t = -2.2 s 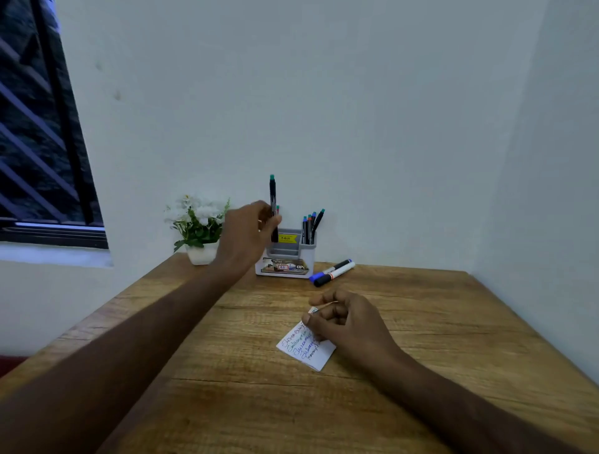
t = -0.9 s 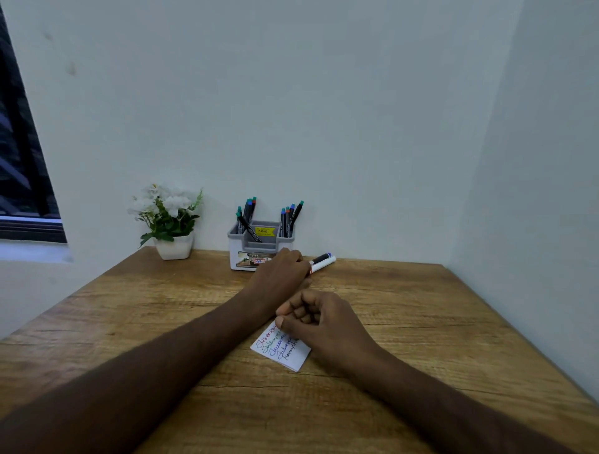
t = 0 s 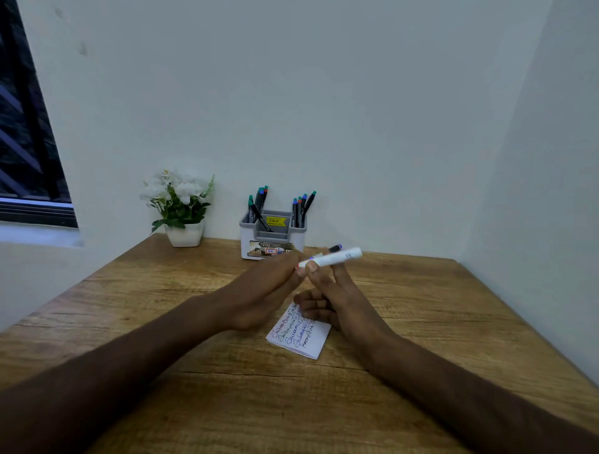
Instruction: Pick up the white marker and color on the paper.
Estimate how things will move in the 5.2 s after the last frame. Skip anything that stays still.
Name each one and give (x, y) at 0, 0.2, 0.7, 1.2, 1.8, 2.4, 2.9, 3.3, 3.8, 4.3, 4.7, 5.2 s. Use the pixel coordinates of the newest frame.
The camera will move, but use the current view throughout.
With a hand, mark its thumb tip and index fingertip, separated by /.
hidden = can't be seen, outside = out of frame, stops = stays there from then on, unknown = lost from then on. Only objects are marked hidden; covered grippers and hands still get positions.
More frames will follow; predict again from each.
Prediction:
white marker: (328, 260) (345, 282) (355, 278) (370, 273) (344, 308) (341, 312) (344, 308) (347, 307) (349, 306) stops
left hand: (307, 269)/(313, 275) (314, 285)/(317, 289) (299, 307)/(299, 277) (290, 321)/(304, 302) (293, 328)/(314, 295) stops
right hand: (304, 265)/(310, 250) (321, 259)/(323, 229) (337, 259)/(310, 276) (328, 294)/(328, 296) (321, 327)/(320, 332) (317, 328)/(319, 334) (318, 325)/(320, 330) (319, 322)/(322, 329) (322, 319)/(324, 328) (322, 312)/(323, 320) (323, 315)/(324, 322) (326, 309)/(328, 319)

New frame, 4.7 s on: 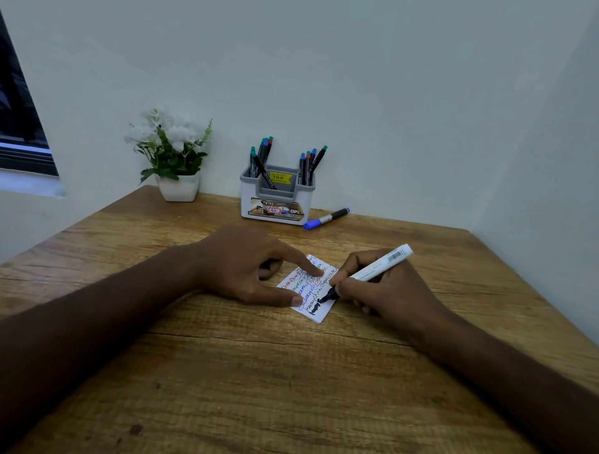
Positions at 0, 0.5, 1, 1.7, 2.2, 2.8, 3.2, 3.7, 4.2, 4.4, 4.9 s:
white marker: (371, 271) (373, 269) (375, 266) (378, 260) (379, 260) (380, 258) (382, 257) (391, 249) (384, 246) (384, 239) (379, 240)
black marker cap: (265, 266) (265, 266) (265, 266) (265, 266) (264, 266) (264, 265) (264, 266) (264, 265) (281, 228) (290, 225) (300, 243)
left hand: (302, 294)/(323, 262) (302, 294)/(323, 263) (300, 294)/(323, 263) (302, 295)/(324, 264) (301, 294)/(323, 262) (302, 294)/(324, 262) (302, 294)/(324, 264) (303, 294)/(324, 264) (291, 234)/(309, 210) (285, 234)/(309, 224) (303, 257)/(317, 211)
right hand: (335, 281)/(336, 289) (338, 275)/(340, 286) (339, 273)/(339, 282) (345, 270)/(343, 276) (344, 268)/(344, 274) (348, 266)/(347, 271) (352, 266)/(349, 269) (360, 253)/(359, 250) (372, 243)/(358, 239) (373, 240)/(370, 239) (369, 240)/(364, 237)

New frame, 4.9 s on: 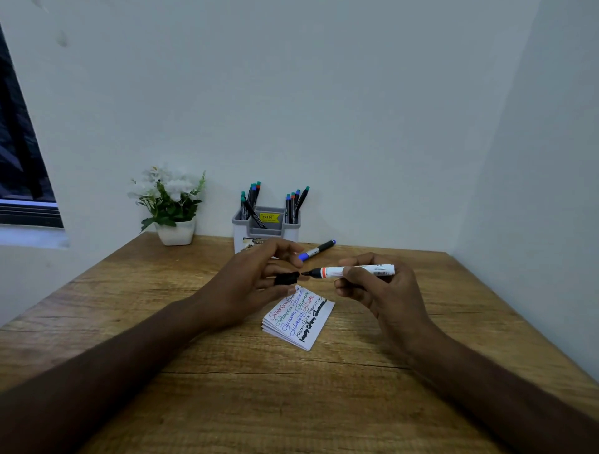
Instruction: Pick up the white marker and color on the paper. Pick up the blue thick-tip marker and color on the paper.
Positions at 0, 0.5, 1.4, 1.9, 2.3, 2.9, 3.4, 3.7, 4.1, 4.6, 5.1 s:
white marker: (353, 271) (336, 279) (262, 193) (268, 181) (267, 189) (266, 200) stops
black marker cap: (286, 278) (291, 278) (272, 221) (271, 206) hidden hidden hidden hidden hidden hidden hidden
blue thick-tip marker with black barrel: (317, 250) (317, 250) (317, 250) (317, 250) (317, 250) (327, 253) (287, 222) (313, 259) (330, 269) (367, 261) (329, 287)
blue marker cap: (303, 256) (303, 256) (303, 256) (303, 256) (303, 256) (288, 262) (269, 269) (267, 278) (264, 289) (260, 303) (260, 306)
small white paper with writing: (299, 317) (299, 317) (297, 319) (297, 319) (296, 319) (293, 318) (288, 309) (293, 316) (293, 316) (297, 309) (285, 311)
left hand: (290, 291)/(300, 248) (295, 278)/(312, 260) (269, 208)/(264, 194) (273, 190)/(257, 186) (297, 182)/(295, 167) (303, 241)/(302, 241) (275, 248)/(289, 261) (294, 273)/(299, 284) (307, 278)/(323, 260) (293, 311)/(298, 296) (294, 313)/(307, 287)
right hand: (347, 271)/(343, 269) (332, 282)/(329, 274) (298, 303)/(306, 270) (298, 310)/(300, 293) (297, 311)/(297, 295) (325, 313)/(300, 305) (315, 292)/(303, 285) (300, 282)/(301, 263) (313, 267)/(289, 272) (344, 266)/(338, 271) (303, 310)/(302, 310)

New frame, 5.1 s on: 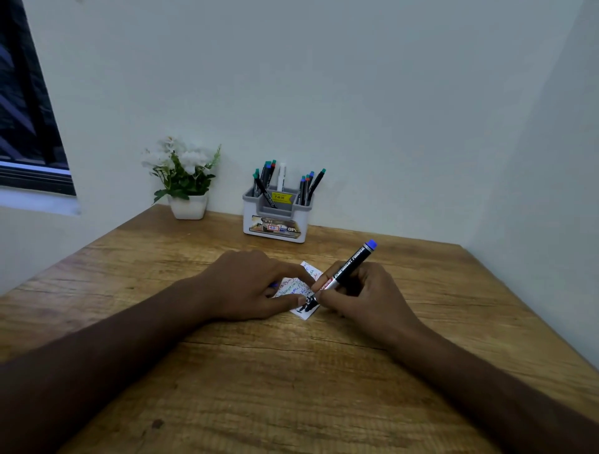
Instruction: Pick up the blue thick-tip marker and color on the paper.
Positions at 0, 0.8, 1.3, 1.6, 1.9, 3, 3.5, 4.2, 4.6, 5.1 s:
blue thick-tip marker with black barrel: (344, 270) (345, 273) (347, 273) (348, 270) (350, 270) (355, 267) (357, 265) (356, 261) (359, 260) (364, 258)
right hand: (316, 291)/(316, 291) (318, 291)/(318, 292) (320, 289)/(320, 289) (322, 287)/(322, 287) (324, 284)/(324, 285) (330, 280)/(329, 282) (332, 279)/(332, 279) (333, 272)/(332, 274) (336, 270)/(337, 274) (339, 268)/(341, 271)

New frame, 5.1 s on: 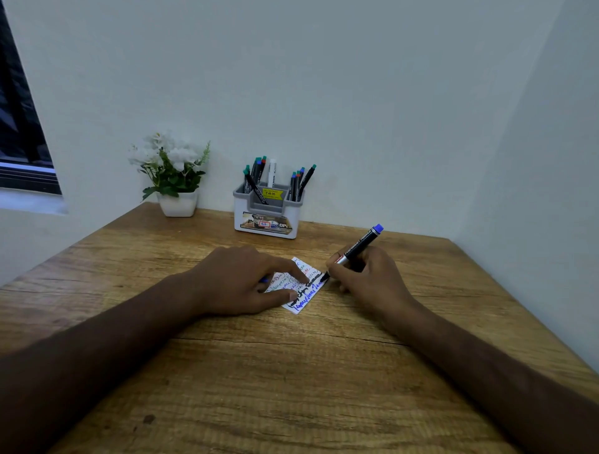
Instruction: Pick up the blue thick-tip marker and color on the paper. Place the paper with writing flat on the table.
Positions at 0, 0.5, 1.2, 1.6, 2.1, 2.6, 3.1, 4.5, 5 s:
blue thick-tip marker with black barrel: (354, 252) (357, 252) (362, 249) (353, 248) (344, 251) (339, 250) (349, 231) (277, 172) (280, 176)
blue marker cap: (263, 280) (263, 280) (272, 234) (284, 251) (290, 261) (299, 261) hidden hidden hidden
small white paper with writing: (295, 286) (295, 285) (300, 283) (300, 283) (300, 283) (300, 283) (300, 283) (291, 279) (297, 270)
left hand: (300, 289)/(313, 269) (298, 289)/(312, 268) (271, 243)/(295, 220) (289, 266)/(300, 237) (299, 267)/(309, 248) (306, 265)/(296, 271) (336, 254)/(336, 261) (287, 161)/(271, 164) (284, 269)/(290, 260)
right hand: (330, 262)/(332, 265) (335, 262)/(336, 264) (355, 247)/(345, 244) (346, 249)/(343, 243) (338, 253)/(336, 246) (334, 250)/(330, 252) (332, 237)/(333, 241) (304, 293)/(304, 290) (302, 286)/(290, 271)

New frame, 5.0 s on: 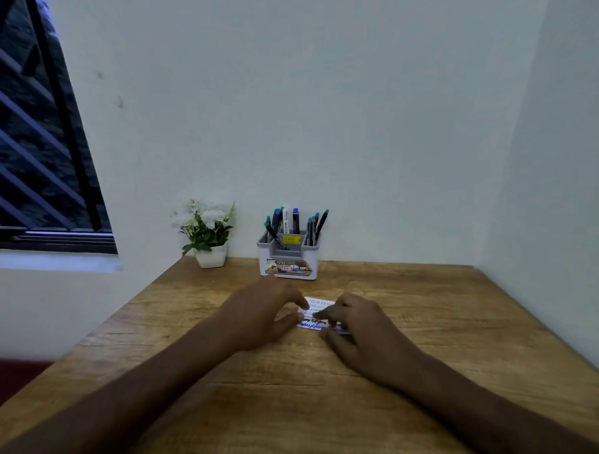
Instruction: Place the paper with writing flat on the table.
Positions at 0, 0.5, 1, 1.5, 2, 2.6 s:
small white paper with writing: (316, 314) (315, 328) stops
left hand: (305, 313)/(310, 303) (301, 329)/(290, 329) (297, 327)/(301, 310) (295, 326)/(291, 292) (294, 320)/(288, 290) (292, 318)/(287, 290)
right hand: (323, 328)/(312, 314) (336, 324)/(323, 312) (327, 321)/(343, 295) (330, 319)/(340, 286) (327, 316)/(340, 292) (331, 317)/(341, 292)

